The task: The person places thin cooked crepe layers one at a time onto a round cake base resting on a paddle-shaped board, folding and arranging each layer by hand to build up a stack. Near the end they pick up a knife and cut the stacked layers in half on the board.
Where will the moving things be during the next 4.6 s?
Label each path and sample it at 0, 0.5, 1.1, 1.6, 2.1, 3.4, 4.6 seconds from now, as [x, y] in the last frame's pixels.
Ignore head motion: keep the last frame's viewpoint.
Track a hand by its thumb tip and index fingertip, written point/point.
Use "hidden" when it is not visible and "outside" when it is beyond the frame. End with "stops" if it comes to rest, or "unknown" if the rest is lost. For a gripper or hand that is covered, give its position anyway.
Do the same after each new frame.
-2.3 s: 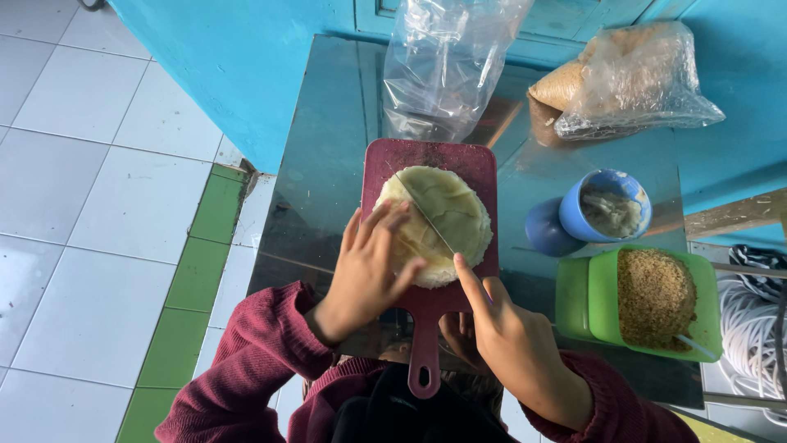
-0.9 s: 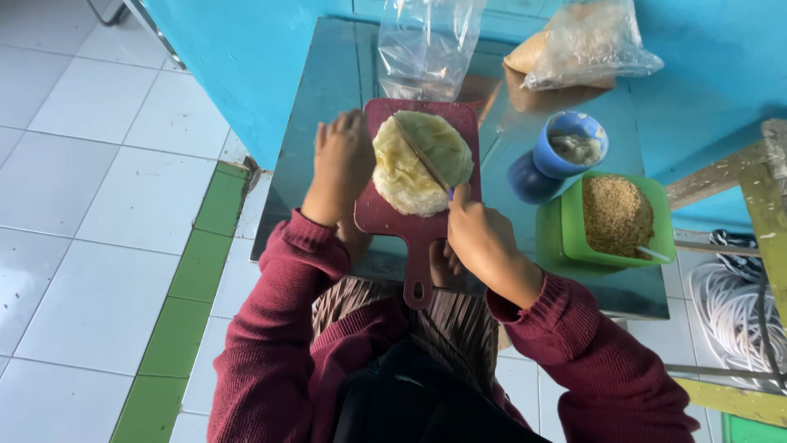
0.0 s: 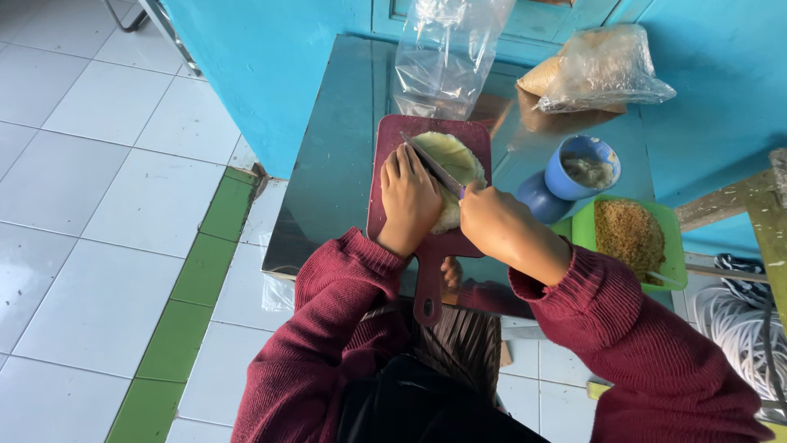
knife with purple handle: [441, 174] [431, 166] [425, 170] [430, 176] [450, 196] [450, 179] [465, 207]
left hand: [426, 175]/[405, 144] [423, 171]/[402, 145] [429, 173]/[402, 148] [430, 182]/[405, 154] [432, 180]/[406, 147] [438, 171]/[412, 137] [441, 188]/[412, 151]
right hand: [465, 203]/[480, 206] [456, 191]/[460, 187] [452, 202]/[456, 197] [459, 206]/[465, 204] [481, 226]/[487, 221] [471, 199]/[481, 208] [483, 231]/[498, 230]

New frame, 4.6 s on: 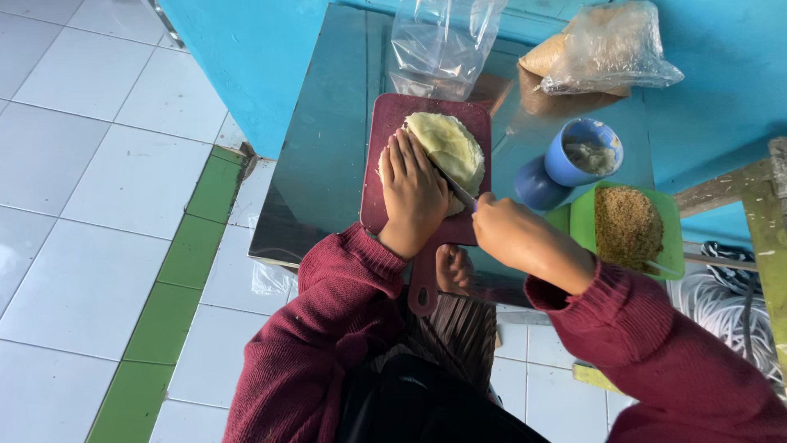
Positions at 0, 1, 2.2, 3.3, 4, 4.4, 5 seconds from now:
knife with purple handle: [460, 192] [457, 198] [462, 220] [483, 205] [433, 170] [459, 196] [468, 234]
pale yellow crepe cake half: [417, 177] [415, 174] [404, 164] [401, 168] [407, 175] [411, 173] [397, 179]
left hand: [435, 173]/[406, 134] [429, 162]/[403, 128] [415, 149]/[393, 116] [406, 164]/[385, 122] [417, 166]/[394, 127] [424, 165]/[400, 127] [402, 169]/[398, 157]
right hand: [478, 217]/[493, 216] [466, 219]/[479, 217] [474, 244]/[489, 246] [514, 263]/[534, 264] [457, 200]/[464, 198] [476, 226]/[492, 226] [488, 265]/[499, 264]

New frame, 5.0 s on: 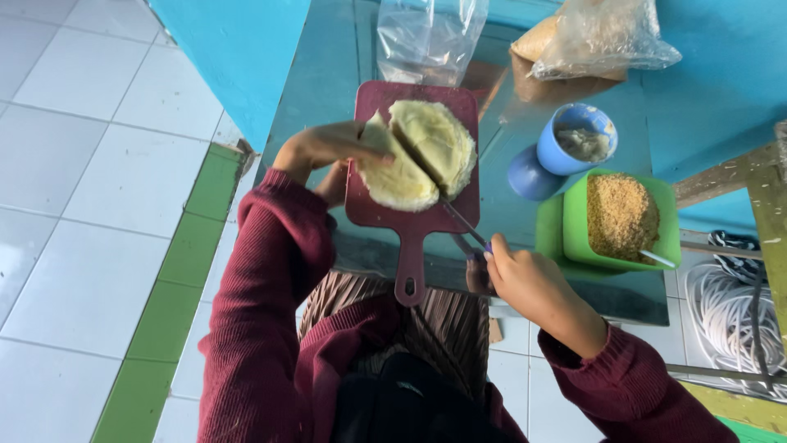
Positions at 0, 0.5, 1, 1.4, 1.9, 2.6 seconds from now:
knife with purple handle: [467, 226] [456, 215] [417, 188] [406, 171] [444, 189] [490, 181]
pale yellow crepe cake half: [393, 172] [381, 186] [381, 192] [373, 194] [363, 148] [406, 167]
left hand: [398, 162]/[395, 150] [371, 183]/[378, 160] [372, 183]/[367, 182] [367, 190]/[351, 188] [374, 128]/[383, 108] [440, 162]/[439, 138]
right hand: [487, 257]/[499, 256] [486, 251]/[503, 253] [442, 224]/[459, 225] [435, 207]/[441, 202] [470, 218]/[482, 219] [510, 200]/[522, 201]

